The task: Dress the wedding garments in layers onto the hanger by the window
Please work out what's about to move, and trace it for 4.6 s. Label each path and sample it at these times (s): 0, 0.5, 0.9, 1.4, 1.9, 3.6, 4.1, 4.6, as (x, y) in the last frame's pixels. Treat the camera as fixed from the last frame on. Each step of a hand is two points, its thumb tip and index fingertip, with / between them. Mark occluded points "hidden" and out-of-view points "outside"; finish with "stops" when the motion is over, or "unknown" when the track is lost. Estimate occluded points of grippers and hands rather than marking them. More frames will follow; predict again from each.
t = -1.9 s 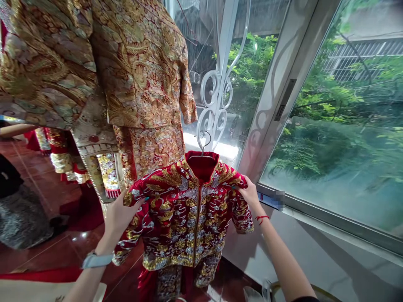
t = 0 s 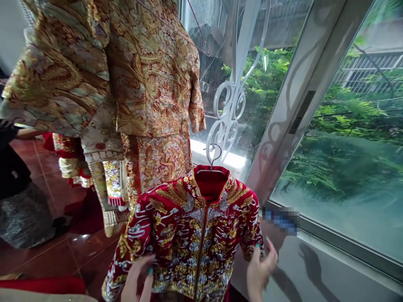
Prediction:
red embroidered jacket: (198, 237) (197, 224) (197, 226) (196, 232) (191, 229) (200, 233) stops
right hand: (253, 247)/(262, 240) (220, 202)/(224, 189) (251, 192)/(246, 188) (245, 191)/(241, 186) (241, 206)/(243, 187) unknown

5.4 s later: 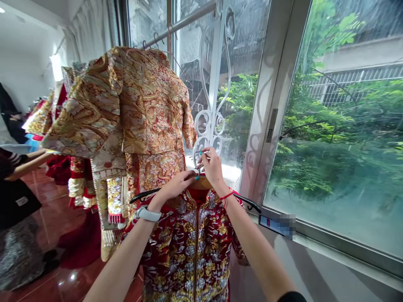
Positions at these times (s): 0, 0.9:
left hand: (197, 178)/(199, 181) (182, 186)/(178, 188)
right hand: (203, 153)/(201, 153) (211, 187)/(205, 181)

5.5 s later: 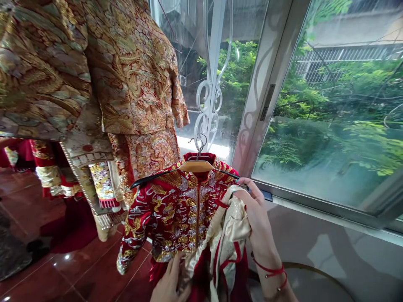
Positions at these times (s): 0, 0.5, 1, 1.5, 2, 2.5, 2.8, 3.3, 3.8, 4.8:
wooden hanger with black arms: (196, 166) (196, 166) (196, 166) (196, 164) (196, 163) (196, 163) (192, 164) (189, 165) (187, 164) (198, 164)
cream skirt with red trim: (220, 247) (217, 248) (208, 241) (217, 228) (225, 225) (228, 219) (224, 218) (218, 218) (222, 214) (227, 229)
left hand: (182, 281)/(182, 253) (166, 240)/(168, 236) (179, 210)/(184, 208) (186, 210)/(190, 194) (211, 188)/(210, 182) (226, 174)/(219, 160) (219, 172)/(216, 163) (217, 178)/(213, 165) (206, 184)/(205, 170) (231, 186)/(230, 188)
right hand: (234, 191)/(238, 185) (247, 191)/(246, 182) (242, 186)/(241, 179) (242, 173)/(237, 173) (238, 163)/(233, 162) (239, 164)/(234, 163) (225, 159)/(220, 158) (213, 177)/(215, 170) (234, 166)/(229, 164) (232, 179)/(226, 176)

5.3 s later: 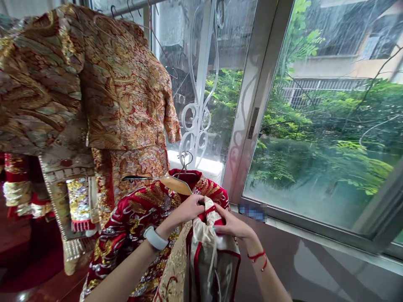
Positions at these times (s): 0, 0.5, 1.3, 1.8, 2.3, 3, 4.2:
cream skirt with red trim: (205, 258) (183, 264) (171, 277) (181, 272) (169, 274) (155, 272) (169, 272)
left hand: (208, 210)/(211, 211) (129, 234)/(135, 216) (77, 268)/(108, 257) (95, 298)/(124, 252) (52, 265)/(90, 234) (48, 208)/(91, 193) (123, 194)/(136, 194)
right hand: (207, 229)/(203, 204) (225, 218)/(212, 193) (220, 215)/(207, 199) (218, 218)/(206, 198) (221, 214)/(208, 197) (224, 212)/(207, 197) (232, 214)/(207, 197)

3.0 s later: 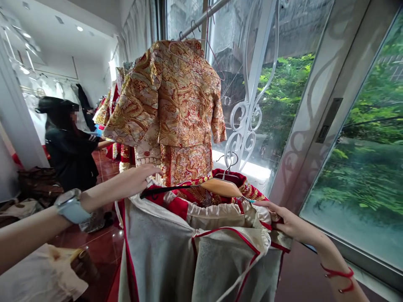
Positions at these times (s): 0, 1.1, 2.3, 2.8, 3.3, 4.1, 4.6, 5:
cream skirt with red trim: (198, 256) (210, 263) (211, 249) (209, 241) (205, 244) (209, 251) (214, 255) (206, 249)
left hand: (139, 180)/(160, 175) (179, 180)/(187, 183) (184, 187)/(183, 188) (181, 174)/(180, 178) unknown
right hand: (273, 226)/(252, 202) (284, 231)/(252, 202) (262, 202)/(259, 206) (249, 193)/(249, 200) (243, 200)/(238, 194) (246, 199)/(241, 192) (267, 222)/(268, 209) (235, 242)/(237, 241)

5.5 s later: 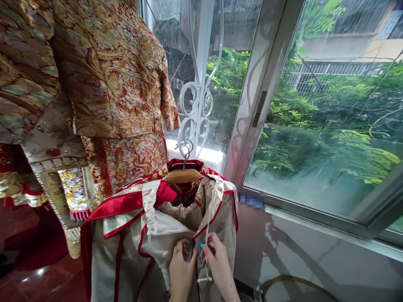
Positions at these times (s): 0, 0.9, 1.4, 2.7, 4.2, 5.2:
cream skirt with red trim: (167, 247) (166, 249) (167, 250) (175, 255) (178, 252) (198, 240)
left hand: (194, 248)/(191, 245) (194, 233)/(195, 232) (203, 250)/(200, 257) unknown
right hand: (205, 242)/(205, 245) (201, 232)/(195, 239) (205, 255)/(197, 253) (190, 263)/(188, 267) (227, 204)/(229, 198) (266, 214)/(263, 202)

